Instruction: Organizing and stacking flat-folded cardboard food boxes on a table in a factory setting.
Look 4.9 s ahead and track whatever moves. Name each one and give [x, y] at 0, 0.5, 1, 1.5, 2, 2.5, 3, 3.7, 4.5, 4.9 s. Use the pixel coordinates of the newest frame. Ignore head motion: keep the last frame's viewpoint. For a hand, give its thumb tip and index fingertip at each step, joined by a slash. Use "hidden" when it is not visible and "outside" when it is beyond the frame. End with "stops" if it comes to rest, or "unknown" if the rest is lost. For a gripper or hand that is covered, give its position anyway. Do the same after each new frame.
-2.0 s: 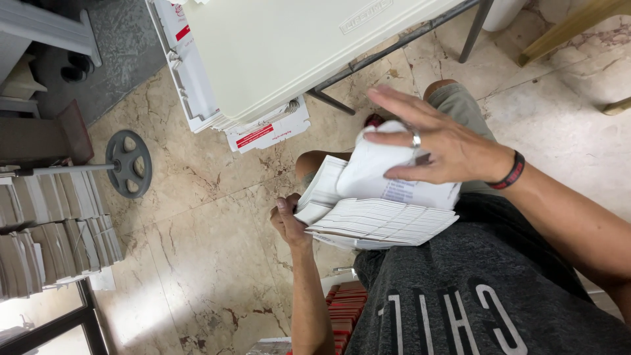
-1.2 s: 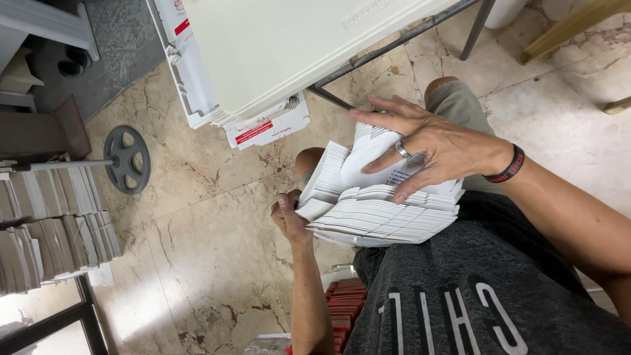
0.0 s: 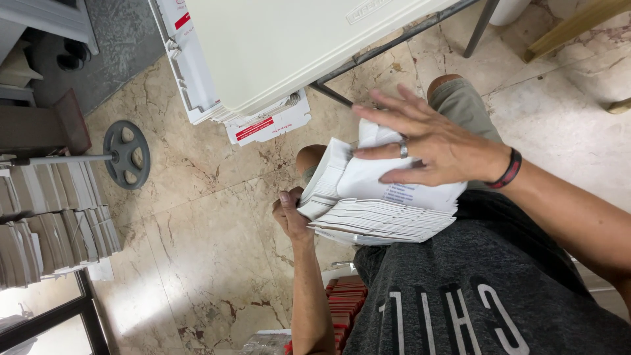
right hand: [388, 185]/[363, 172] [395, 213]/[368, 182] [383, 189]/[361, 175] [392, 219]/[367, 186] [375, 180]/[350, 183] [388, 220]/[361, 190] [377, 196]/[355, 194] [366, 184]/[342, 187] [378, 221]/[350, 189] [375, 200]/[342, 202]

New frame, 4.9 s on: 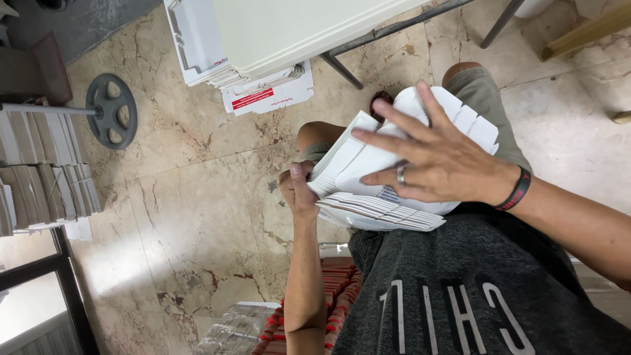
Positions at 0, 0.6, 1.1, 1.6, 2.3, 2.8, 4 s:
left hand: [295, 167]/[311, 187] [296, 167]/[310, 189] [295, 168]/[313, 187] [297, 168]/[314, 187] [298, 169]/[322, 179] [298, 172]/[320, 188] [298, 177]/[316, 196]
right hand: [389, 183]/[358, 180] [387, 206]/[367, 181] [376, 185]/[361, 178] [379, 210]/[361, 177] [378, 174]/[355, 186] [375, 223]/[355, 189] [370, 216]/[344, 191]

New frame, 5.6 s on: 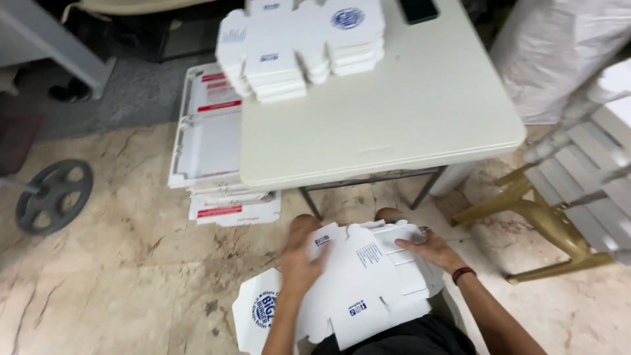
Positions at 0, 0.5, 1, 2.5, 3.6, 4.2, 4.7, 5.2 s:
thick stack of flat white burger boxes: [340, 284] [371, 274] [387, 233] [410, 135] stops
thin stack of flat white burger boxes: [301, 35] [301, 35] [301, 35] [292, 35] [296, 33] [296, 30] outside [438, 106]
right hand: [393, 239]/[421, 229] [412, 242]/[428, 233] [474, 223]/[477, 202] [355, 30]/[379, 24] [352, 32]/[380, 19] [349, 11]/[366, 15] outside/[372, 9] outside/[594, 143]

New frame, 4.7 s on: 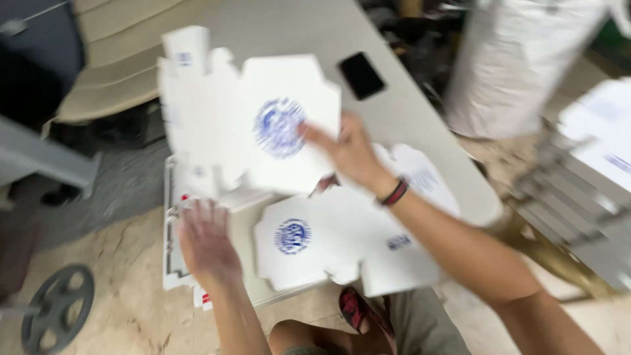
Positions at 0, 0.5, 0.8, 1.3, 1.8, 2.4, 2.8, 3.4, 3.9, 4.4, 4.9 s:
thin stack of flat white burger boxes: [251, 118] [396, 272] outside outside outside outside outside outside outside outside outside
right hand: [300, 126]/[302, 134] [617, 319]/[551, 277] outside/[586, 308] outside [417, 347]/outside [447, 346]/[438, 325] [358, 321]/[369, 331] outside outside outside outside

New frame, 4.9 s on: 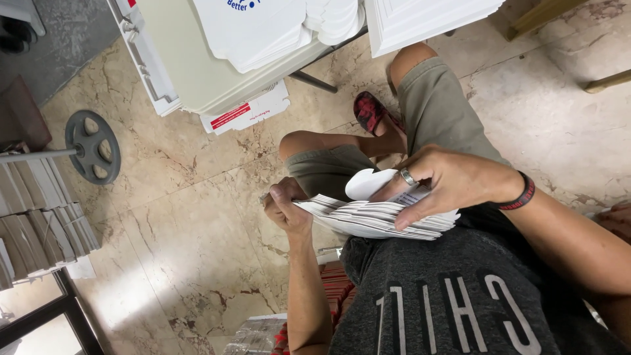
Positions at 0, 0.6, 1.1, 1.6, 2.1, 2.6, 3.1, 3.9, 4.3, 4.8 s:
thick stack of flat white burger boxes: [340, 22] [340, 22] [340, 22] [340, 22] [340, 22] [340, 22] outside hidden hidden hidden
thin stack of flat white burger boxes: [380, 212] [374, 212] [383, 215] [367, 233] outside outside outside stops
few flat white burger boxes: hidden hidden [401, 185] [345, 194] outside outside outside hidden hidden hidden
left hand: [273, 186]/[306, 209] [273, 200]/[310, 203] [345, 238]/[338, 182] [305, 269]/[302, 256] unknown
right hand: [395, 230]/[369, 202] [390, 206]/[361, 146] [403, 200]/[398, 195] [384, 171]/[426, 171] outside outside outside outside unknown

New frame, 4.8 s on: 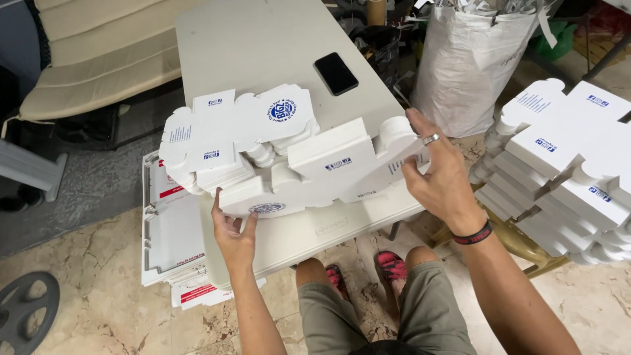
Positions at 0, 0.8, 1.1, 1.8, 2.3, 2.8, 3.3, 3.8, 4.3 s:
thick stack of flat white burger boxes: [323, 173] [314, 169] [319, 169] outside outside outside outside outside outside
left hand: [258, 217]/[219, 192] [254, 218]/[230, 200] [252, 219]/[241, 210] [515, 78]/[510, 60] [548, 72]/[533, 61] [548, 73]/[546, 67] [548, 76]/[546, 71] [523, 91]/[519, 92] [555, 82]/[526, 85]
right hand: [413, 162]/[410, 105] [412, 150]/[422, 107] [413, 158]/[422, 156] outside outside outside outside outside outside

